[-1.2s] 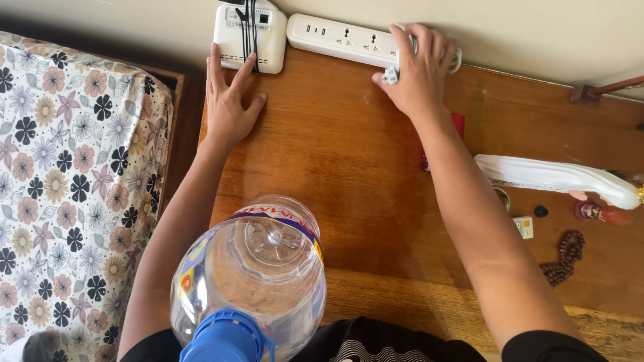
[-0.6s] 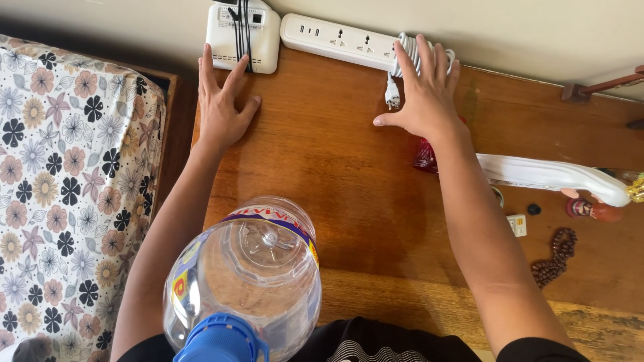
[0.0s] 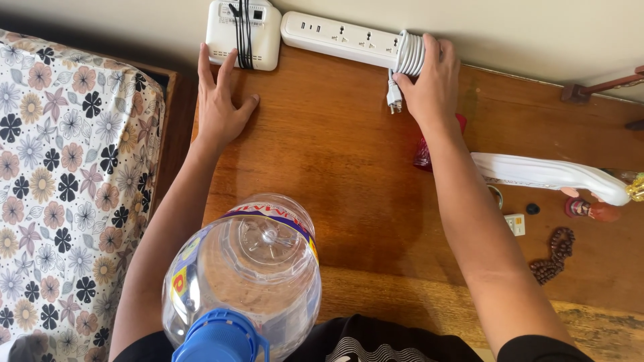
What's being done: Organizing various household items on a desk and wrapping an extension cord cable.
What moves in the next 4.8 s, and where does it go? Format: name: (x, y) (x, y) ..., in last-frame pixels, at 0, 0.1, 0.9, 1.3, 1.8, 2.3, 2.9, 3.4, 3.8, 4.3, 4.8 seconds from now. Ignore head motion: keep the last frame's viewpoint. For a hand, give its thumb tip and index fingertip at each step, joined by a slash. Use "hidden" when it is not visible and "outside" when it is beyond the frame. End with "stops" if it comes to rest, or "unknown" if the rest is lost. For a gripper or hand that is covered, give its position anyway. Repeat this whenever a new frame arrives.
clear plastic water jug with blue cap: (243, 282) (243, 282) (288, 238) (428, 276) outside outside outside outside outside outside outside
white power strip with wrapped cord: (362, 43) (363, 45) (376, 65) (376, 65) (376, 65) (376, 65) hidden hidden hidden hidden hidden
left hand: (254, 100)/(233, 49) (255, 100)/(232, 49) (266, 276)/(268, 245) (388, 321)/(369, 247) outside/(524, 343) outside outside outside outside outside outside
right hand: (394, 79)/(429, 35) (395, 80)/(429, 36) (330, 305)/(341, 224) (449, 353)/(451, 292) outside outside outside outside outside outside outside

